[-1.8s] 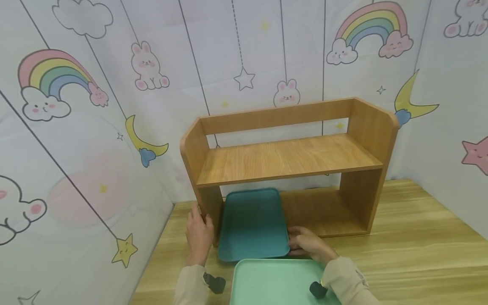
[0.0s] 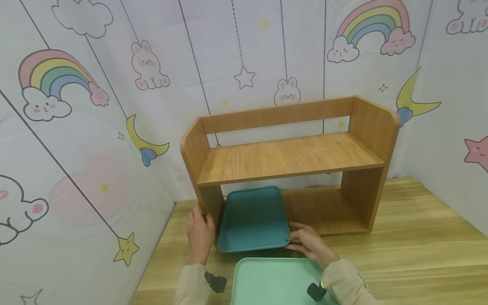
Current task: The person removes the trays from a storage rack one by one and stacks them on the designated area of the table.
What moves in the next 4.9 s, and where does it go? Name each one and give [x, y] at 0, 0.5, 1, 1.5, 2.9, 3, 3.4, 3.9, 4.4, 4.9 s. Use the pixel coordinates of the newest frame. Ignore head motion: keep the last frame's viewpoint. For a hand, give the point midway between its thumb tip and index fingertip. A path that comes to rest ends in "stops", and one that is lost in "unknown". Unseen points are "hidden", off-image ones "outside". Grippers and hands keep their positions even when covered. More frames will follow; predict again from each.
teal plastic tray: [254, 218] [254, 218] [257, 217] [260, 218] [271, 220] [272, 220] [276, 220] [279, 223] [282, 227] [285, 231]
right hand: [284, 230] [283, 229] [287, 229] [291, 229] [306, 230] [308, 230] [314, 230] [319, 232] [324, 234] [328, 235]

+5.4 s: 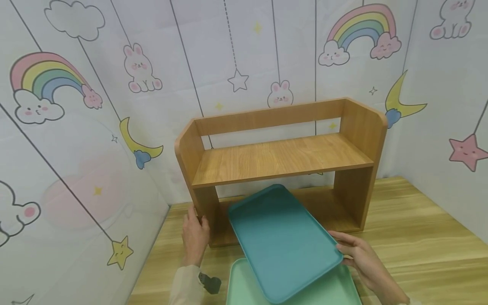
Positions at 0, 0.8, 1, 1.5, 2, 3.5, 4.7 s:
teal plastic tray: [283, 239] [286, 250] [286, 253] [285, 259] [286, 264] [290, 281] [293, 290]
right hand: [326, 235] [332, 237] [332, 237] [330, 236] [330, 236] [325, 244] [323, 246]

